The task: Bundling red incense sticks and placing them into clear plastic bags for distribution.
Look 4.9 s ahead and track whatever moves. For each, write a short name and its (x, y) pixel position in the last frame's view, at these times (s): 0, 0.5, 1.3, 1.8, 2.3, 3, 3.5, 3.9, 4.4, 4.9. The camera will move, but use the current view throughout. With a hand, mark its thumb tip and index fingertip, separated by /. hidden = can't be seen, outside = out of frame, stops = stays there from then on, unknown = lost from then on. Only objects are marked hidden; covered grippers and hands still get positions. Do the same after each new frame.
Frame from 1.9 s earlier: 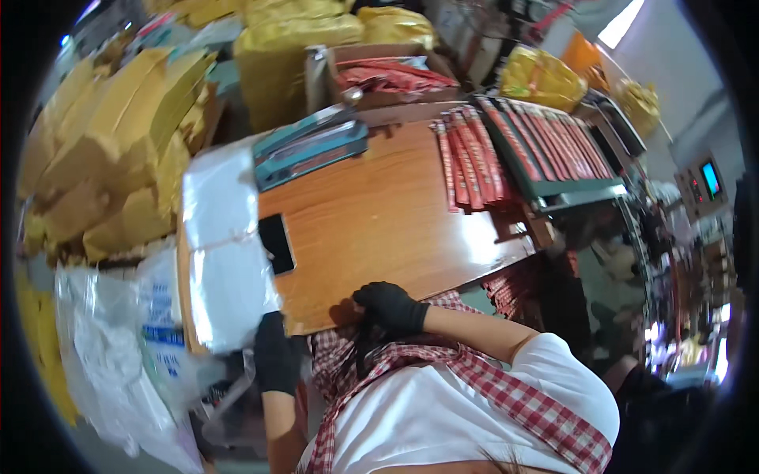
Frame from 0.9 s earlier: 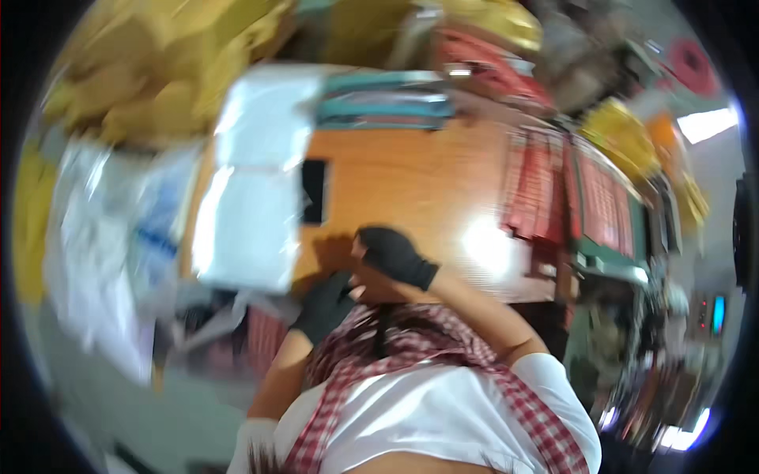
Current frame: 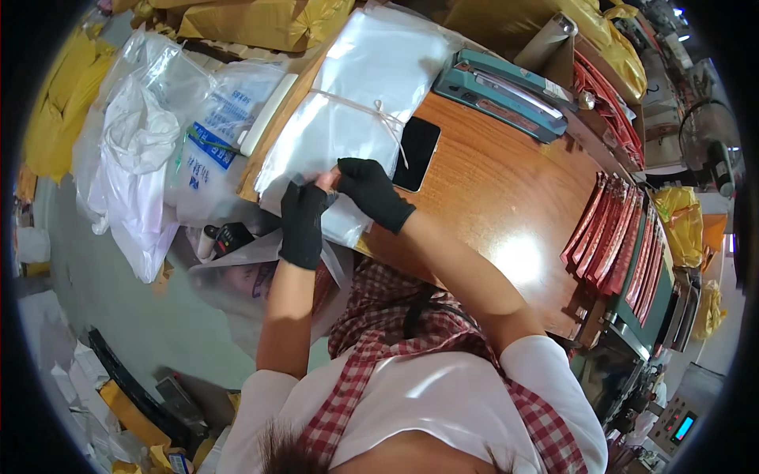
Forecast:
bundle of red incense packets: (607, 235) (607, 235) (607, 235) (607, 235) (594, 224) (520, 258) (586, 233) (632, 253) (585, 271) (536, 273)
clear plastic packing bag: (332, 154) (349, 143) (359, 122) stops
left hand: (314, 177)/(315, 177) (289, 169)/(294, 172) (485, 237)/(501, 202) (544, 219)/(542, 182) (600, 211)/(579, 166) (518, 203)/(511, 192) (545, 248)/(546, 187) (590, 246)/(564, 163) (549, 216)/(549, 191) (506, 207)/(510, 194)
right hand: (336, 173)/(334, 177) (393, 129)/(398, 132) (560, 317)/(567, 317) (574, 277)/(574, 270) (599, 252)/(587, 251) (516, 229)/(518, 214) (550, 278)/(566, 198) (582, 313)/(629, 203) (584, 221)/(576, 149) (574, 216)/(519, 183)

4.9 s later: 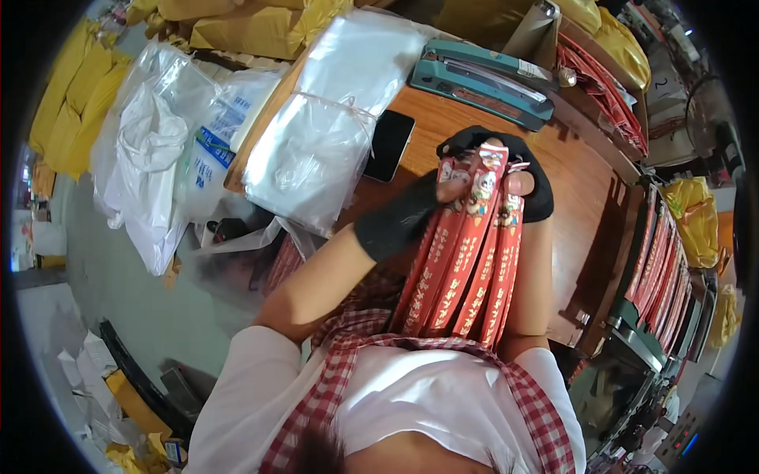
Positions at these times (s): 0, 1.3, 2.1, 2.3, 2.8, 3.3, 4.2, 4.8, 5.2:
bundle of red incense packets: (467, 249) (453, 259) (427, 242) (449, 238) (565, 180) (537, 248) (497, 233) (463, 165) (461, 163)
clear plastic packing bag: (318, 136) (470, 142) (427, 229) (446, 230) (574, 136) (514, 200) (509, 213) (464, 156) (459, 158)
teal heat sealer: (484, 85) (484, 85) (484, 85) (484, 85) (484, 85) (484, 85) (484, 85) (482, 68) (471, 75)
left hand: (458, 186)/(468, 175) (464, 193)/(456, 191) (372, 294)/(372, 286) (383, 278)/(377, 272) (576, 21)/(566, 47) (471, 168)/(478, 125) (489, 223)/(497, 201) (457, 127)/(466, 128) (435, 131)/(446, 134)
right hand: (527, 185)/(461, 156) (481, 201)/(484, 193) (437, 314)/(443, 305) (504, 297)/(511, 281) unknown

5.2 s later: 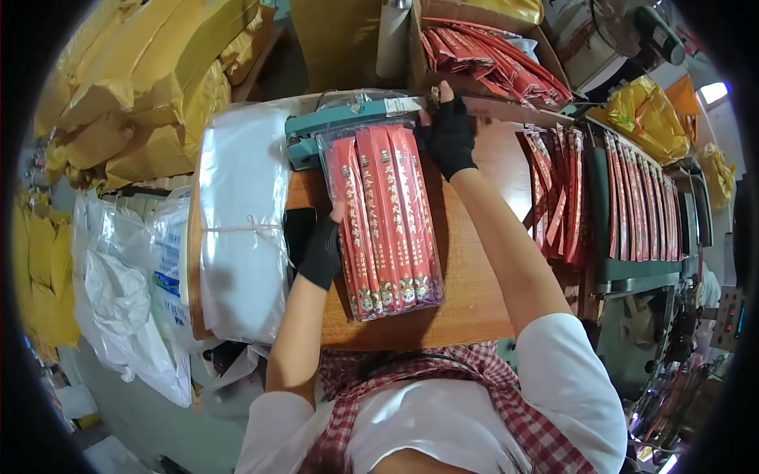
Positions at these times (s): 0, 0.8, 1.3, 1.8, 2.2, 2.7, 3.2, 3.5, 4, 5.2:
bundle of red incense packets: (384, 220) (278, 392) (264, 417) (265, 408) stops
clear plastic packing bag: (382, 213) (274, 387) (264, 417) (265, 408) stops
teal heat sealer: (353, 126) (374, 128) stops
large translucent plastic sack: (231, 379) (259, 430) (267, 401) (255, 391) stops
left hand: (343, 206)/(359, 197) (247, 371)/(235, 354) (271, 423)/(261, 418) (258, 418)/(230, 413) (356, 304)/(342, 277) (415, 289)/(417, 266) (413, 288)/(415, 265) (417, 300)/(414, 281) (294, 349)/(296, 349) (235, 316)/(220, 311)
right hand: (426, 111)/(448, 81) (326, 343)/(307, 299) (303, 383)/(279, 378) (319, 385)/(316, 369) (454, 323)/(462, 310) (491, 312)/(509, 294) (490, 313)/(508, 294) (471, 302)/(477, 301) (277, 309)/(277, 304) (343, 286)/(348, 281)

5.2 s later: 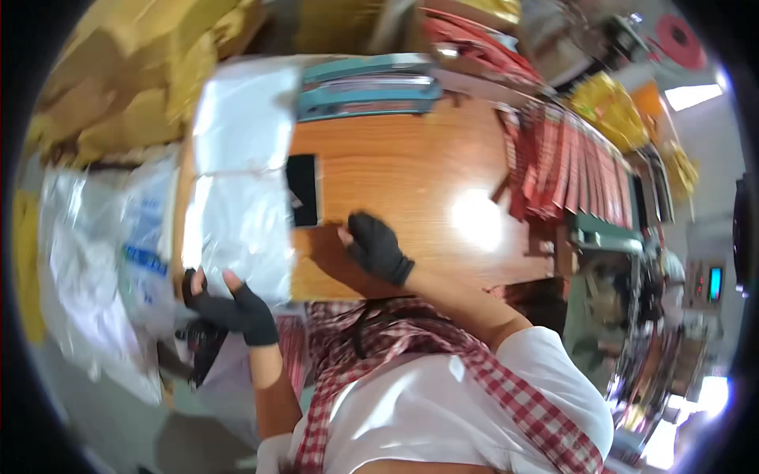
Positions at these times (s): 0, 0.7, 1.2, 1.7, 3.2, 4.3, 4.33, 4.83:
bundle of red incense packets: (543, 164) (543, 164) (536, 160) (525, 161) (444, 206) (517, 178) (516, 170) (470, 239)
clear plastic packing bag: (243, 207) (233, 189) stops
left hand: (228, 265)/(210, 262) (425, 157)/(410, 127) (496, 144)/(467, 132) (524, 161)/(484, 130) (450, 171)/(434, 162) (435, 121)/(458, 127) (427, 127)/(456, 131) (435, 178)/(446, 162)
right hand: (342, 232)/(347, 227) (622, 220)/(631, 233) (534, 185)/(541, 178) (536, 204)/(541, 197) (437, 185)/(443, 183) (527, 252)/(522, 120) (526, 240)/(521, 113) (465, 173)/(429, 125)

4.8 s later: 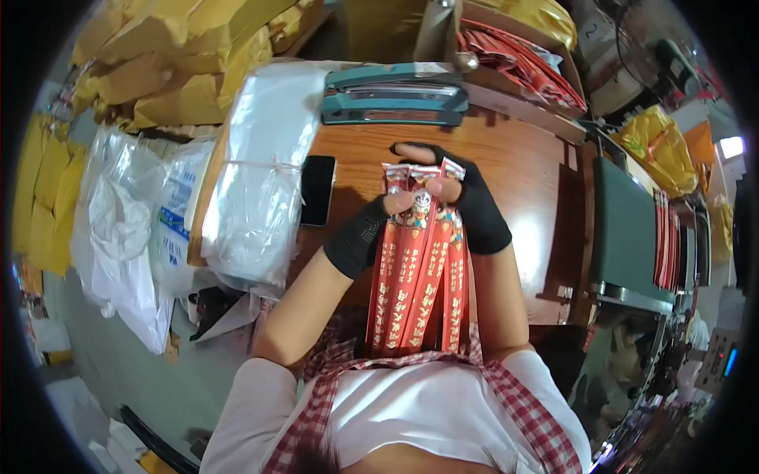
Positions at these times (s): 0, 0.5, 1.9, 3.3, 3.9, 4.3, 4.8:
bundle of red incense packets: (422, 263) (382, 277) (392, 274) (500, 239) (465, 235) (415, 221) (395, 185)
clear plastic packing bag: (261, 190) (261, 190) (384, 189) (429, 153) (435, 216) (415, 206) (392, 186)
teal heat sealer: (394, 96) (394, 96) (394, 96) (394, 96) (394, 96) (378, 95) (384, 96)
left hand: (405, 193)/(436, 178) (300, 232)/(281, 210) (365, 249)/(360, 251) (342, 107)/(363, 115) (363, 283)/(379, 246) (415, 199)/(417, 184) (368, 153)/(374, 150)
right hand: (431, 191)/(410, 137) (419, 193)/(388, 187) (411, 243)/(411, 229) (635, 157)/(638, 124) (359, 309)/(368, 298) (436, 33)/(438, 20) (451, 82)/(460, 65)

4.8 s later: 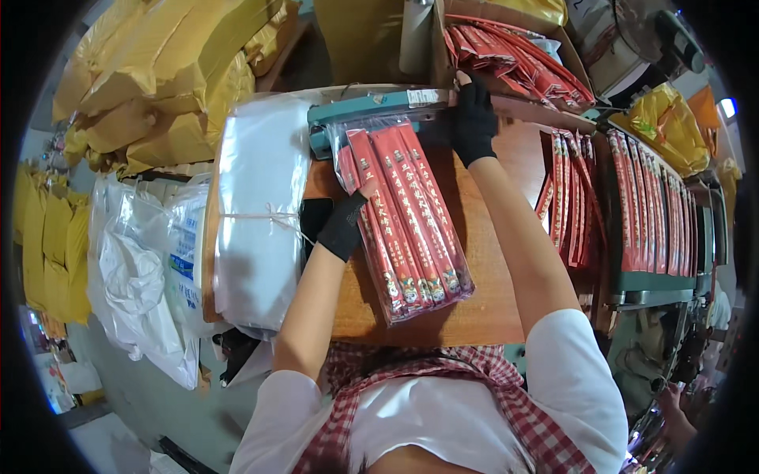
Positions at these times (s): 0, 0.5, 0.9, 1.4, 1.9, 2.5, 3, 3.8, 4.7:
bundle of red incense packets: (403, 220) (398, 221) (402, 300) (176, 382) (283, 399) (283, 381) (283, 381) hidden hidden
clear plastic packing bag: (401, 213) (396, 213) (400, 287) (176, 382) (283, 399) (283, 381) (283, 381) hidden hidden
large translucent plastic sack: (249, 361) (249, 361) (249, 361) (249, 361) (286, 377) (279, 373) (275, 356) hidden hidden
left hand: (371, 187)/(377, 178) (361, 198)/(372, 191) (391, 295)/(383, 251) (247, 408)/(221, 411) (260, 420)/(252, 418) (301, 366)/(297, 358) (310, 326)/(302, 322) (436, 272)/(437, 251) (443, 210)/(442, 184)
right hand: (452, 93)/(459, 73) (446, 127)/(474, 106) (422, 308)/(422, 265) (244, 399)/(216, 368) (295, 380)/(277, 375) (321, 380)/(318, 375) (359, 337)/(363, 327) (481, 305)/(488, 305) (468, 298)/(473, 299)

